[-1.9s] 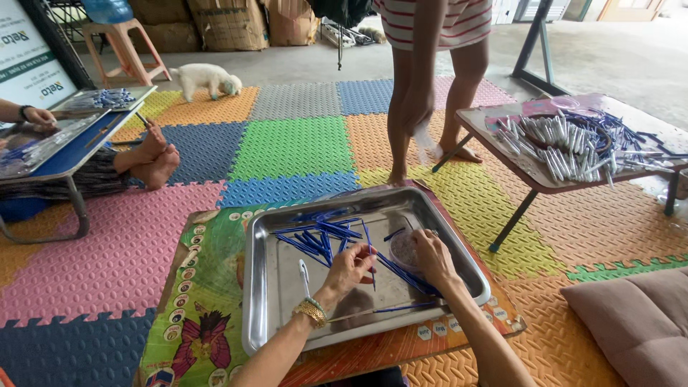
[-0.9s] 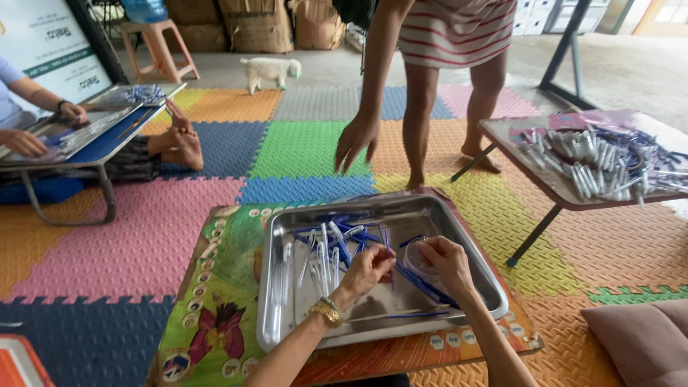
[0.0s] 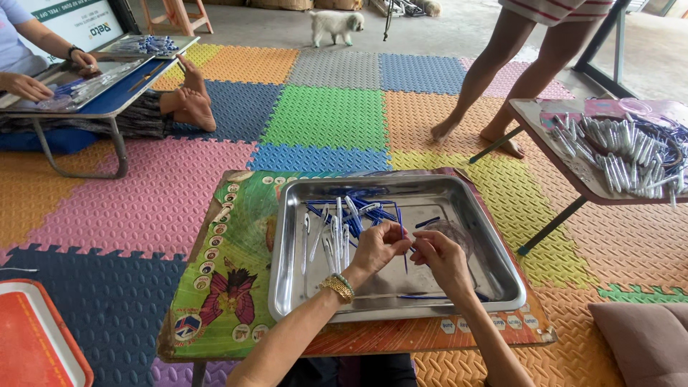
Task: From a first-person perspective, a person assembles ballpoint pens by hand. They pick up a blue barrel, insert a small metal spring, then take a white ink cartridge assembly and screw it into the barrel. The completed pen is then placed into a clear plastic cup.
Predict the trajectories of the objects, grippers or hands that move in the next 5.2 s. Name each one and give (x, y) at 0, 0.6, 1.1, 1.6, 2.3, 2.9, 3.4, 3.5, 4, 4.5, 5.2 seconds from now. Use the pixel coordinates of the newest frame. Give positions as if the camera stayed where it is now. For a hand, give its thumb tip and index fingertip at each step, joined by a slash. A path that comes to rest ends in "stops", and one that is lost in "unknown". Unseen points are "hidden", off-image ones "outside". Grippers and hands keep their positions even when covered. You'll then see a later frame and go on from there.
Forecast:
blue ink refill: (402, 236) (398, 234) (385, 219) (384, 218) (389, 212) (403, 217) (416, 195) (418, 196) hidden hidden hidden
white and clear pen barrel: (305, 239) (305, 239) (305, 239) (305, 239) (305, 239) (340, 236) (372, 234) (373, 233) (381, 236) (368, 222) (354, 222)
left hand: (413, 243)/(407, 233) (406, 232)/(401, 225) (392, 215)/(386, 209) (386, 210)/(379, 204) (395, 221)/(379, 188) (313, 233)/(310, 223) (365, 244)/(381, 222) (369, 243)/(385, 222) (379, 246)/(390, 223) (369, 231)/(372, 199) (360, 224)/(365, 209)
right hand: (417, 241)/(410, 235) (420, 242)/(424, 230) (413, 250)/(414, 247) (415, 251)/(415, 248) (391, 243)/(390, 242) (389, 243)/(387, 241) (391, 216)/(393, 213) (393, 219)/(394, 215) (395, 222)/(396, 210) (412, 235)/(410, 233) (395, 234)/(394, 225)

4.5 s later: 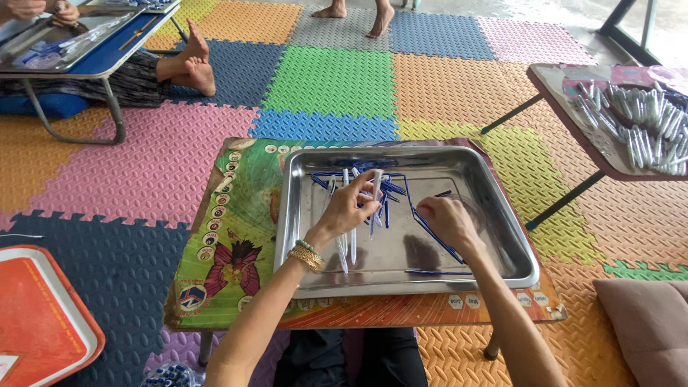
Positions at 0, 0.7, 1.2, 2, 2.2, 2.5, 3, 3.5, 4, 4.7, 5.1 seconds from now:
white and clear pen barrel: (375, 193) (360, 194) (370, 205) (374, 206) (374, 206) (378, 205) (395, 203) (392, 213) stops
short blue pen plunger: hidden (406, 193) (413, 176) (407, 179) (405, 180) (405, 177) (424, 169) (420, 176) (419, 176) (420, 177) (424, 175)
left hand: (376, 203)/(379, 169) (366, 195)/(372, 179) (375, 207)/(382, 191) (380, 215)/(385, 195) (382, 214)/(386, 193) (388, 213)/(390, 192) (408, 207)/(412, 190) (404, 214)/(408, 198) stops
right hand: (419, 208)/(417, 205) (402, 206)/(401, 197) (415, 175)/(416, 165) (407, 184)/(410, 168) (404, 183)/(407, 167) (403, 181)/(405, 162) (424, 171)/(419, 149) (419, 178)/(416, 160) (417, 174)/(416, 160) (422, 177)/(421, 157) (427, 173)/(426, 154)

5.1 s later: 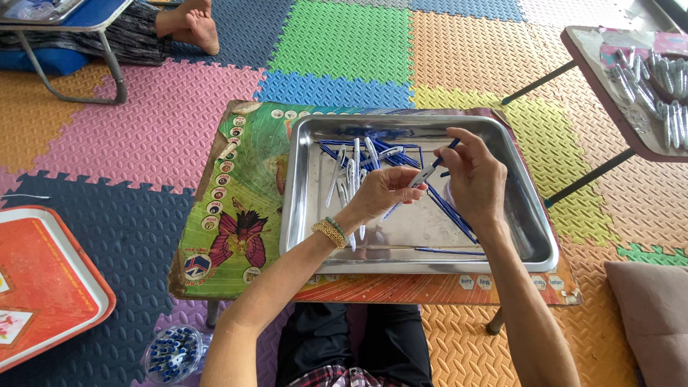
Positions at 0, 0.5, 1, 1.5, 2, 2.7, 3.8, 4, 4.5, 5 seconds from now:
left hand: (422, 194)/(425, 175) (423, 194)/(425, 175) (422, 195)/(425, 175) (421, 191)/(425, 170) (416, 188)/(420, 172) (419, 196)/(425, 179) (416, 197)/(426, 180) (415, 197)/(426, 183) (415, 204)/(425, 190) (415, 203)/(422, 191)
right hand: (449, 149)/(450, 128) (438, 154)/(441, 133) (437, 159)/(448, 137) (438, 158)/(451, 137) (437, 172)/(435, 164) (439, 177)/(451, 165) (442, 176)/(459, 167) (439, 180)/(452, 170) (443, 192)/(440, 187) (444, 189)/(458, 186)

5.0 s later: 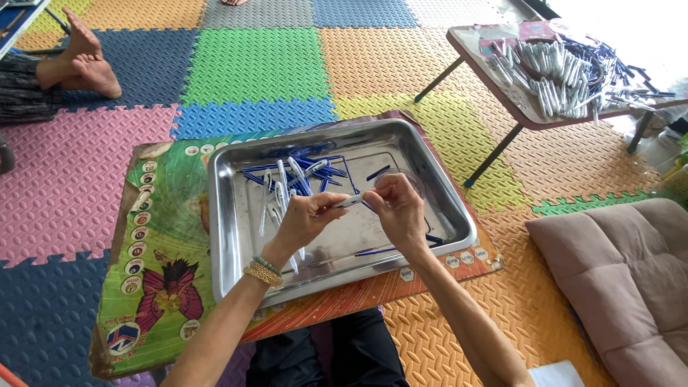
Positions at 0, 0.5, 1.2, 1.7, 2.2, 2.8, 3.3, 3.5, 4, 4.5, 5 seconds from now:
white and clear pen barrel: (344, 203) (340, 201) (331, 191) (329, 202) (328, 202) (329, 209) (329, 210) (326, 205) (330, 208) (328, 213) (331, 214)
short blue pen plunger: hidden hidden hidden (348, 184) (348, 176) (354, 181) (352, 180) (352, 180) (353, 181) (364, 178) (362, 183)
left hand: (344, 212)/(348, 198) (343, 207)/(346, 196) (331, 194)/(333, 187) (335, 193)/(339, 190) (333, 190)/(337, 186) (335, 198)/(341, 192) (335, 199)/(340, 193) (333, 196)/(338, 189) (335, 197)/(340, 191) (336, 202)/(341, 196) (338, 205)/(343, 199)
right hand: (365, 193)/(377, 188) (361, 183)/(373, 177) (346, 180)/(348, 176) (352, 177)/(364, 164) (352, 176)/(361, 166) (360, 172)/(374, 167) (358, 172)/(371, 167) (357, 176)/(364, 169) (358, 171)/(367, 167) (379, 160)/(392, 160) (372, 163)/(385, 165)

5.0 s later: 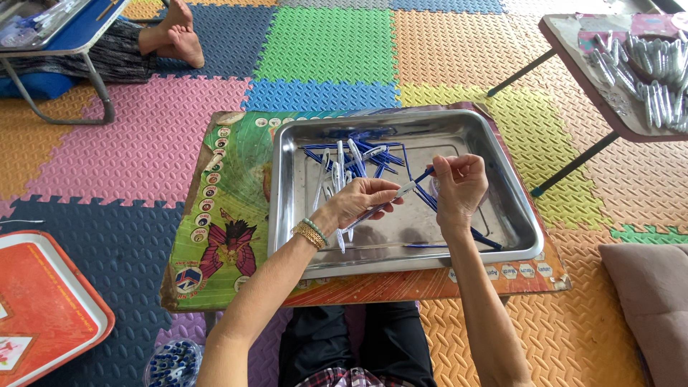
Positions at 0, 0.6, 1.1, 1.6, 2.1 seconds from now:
right hand: (439, 155)/(453, 159) (414, 167)/(424, 164) (412, 170)/(419, 165) (411, 174)/(423, 169) (409, 175)/(414, 167)

